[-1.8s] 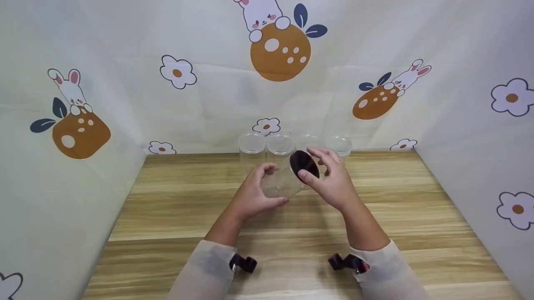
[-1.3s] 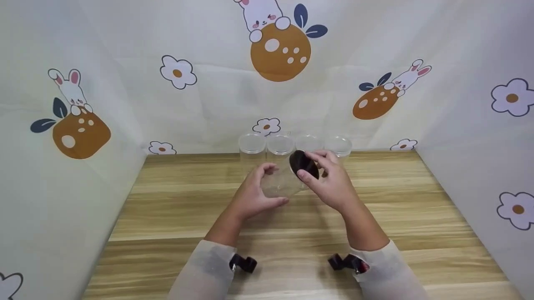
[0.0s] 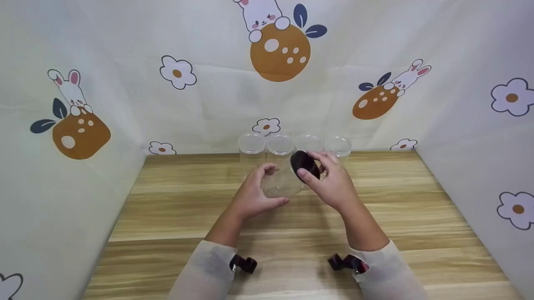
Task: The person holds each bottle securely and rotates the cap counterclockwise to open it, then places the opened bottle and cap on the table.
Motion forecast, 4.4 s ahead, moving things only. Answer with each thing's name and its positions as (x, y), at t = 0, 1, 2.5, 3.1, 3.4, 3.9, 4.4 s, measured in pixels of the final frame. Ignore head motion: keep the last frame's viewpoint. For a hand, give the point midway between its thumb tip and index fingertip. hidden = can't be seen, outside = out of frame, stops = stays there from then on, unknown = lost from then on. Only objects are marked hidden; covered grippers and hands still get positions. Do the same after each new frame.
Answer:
clear plastic jar: (282, 178) (282, 178) (273, 168) (236, 159) (215, 153) (201, 148) (201, 148)
black screw cap: (305, 167) (305, 166) (327, 152) (366, 147) (370, 152) (362, 165) (352, 171)
left hand: (279, 185) (279, 185) (267, 176) (233, 167) (215, 163) (201, 157) (199, 157)
right hand: (299, 164) (300, 162) (322, 150) (365, 143) (370, 148) (361, 163) (354, 171)

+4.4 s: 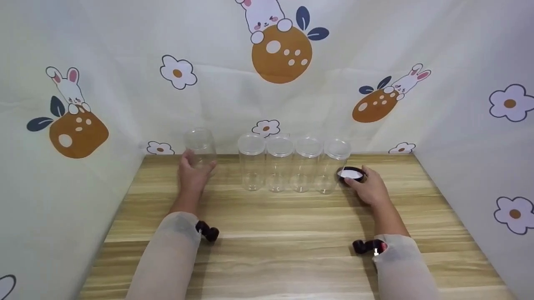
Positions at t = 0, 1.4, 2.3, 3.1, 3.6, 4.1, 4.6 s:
clear plastic jar: (252, 167) (252, 167) (252, 167) (253, 169) (249, 167) (250, 163) (264, 169)
clear screw cap: (251, 144) (251, 144) (251, 144) (251, 144) (248, 142) (253, 136) (279, 144)
left hand: (198, 158) (192, 160) (210, 172) (245, 173) (244, 172) (246, 169) (258, 175)
right hand: (353, 174) (350, 174) (360, 147) (352, 148) (345, 149) (335, 149) (319, 150)

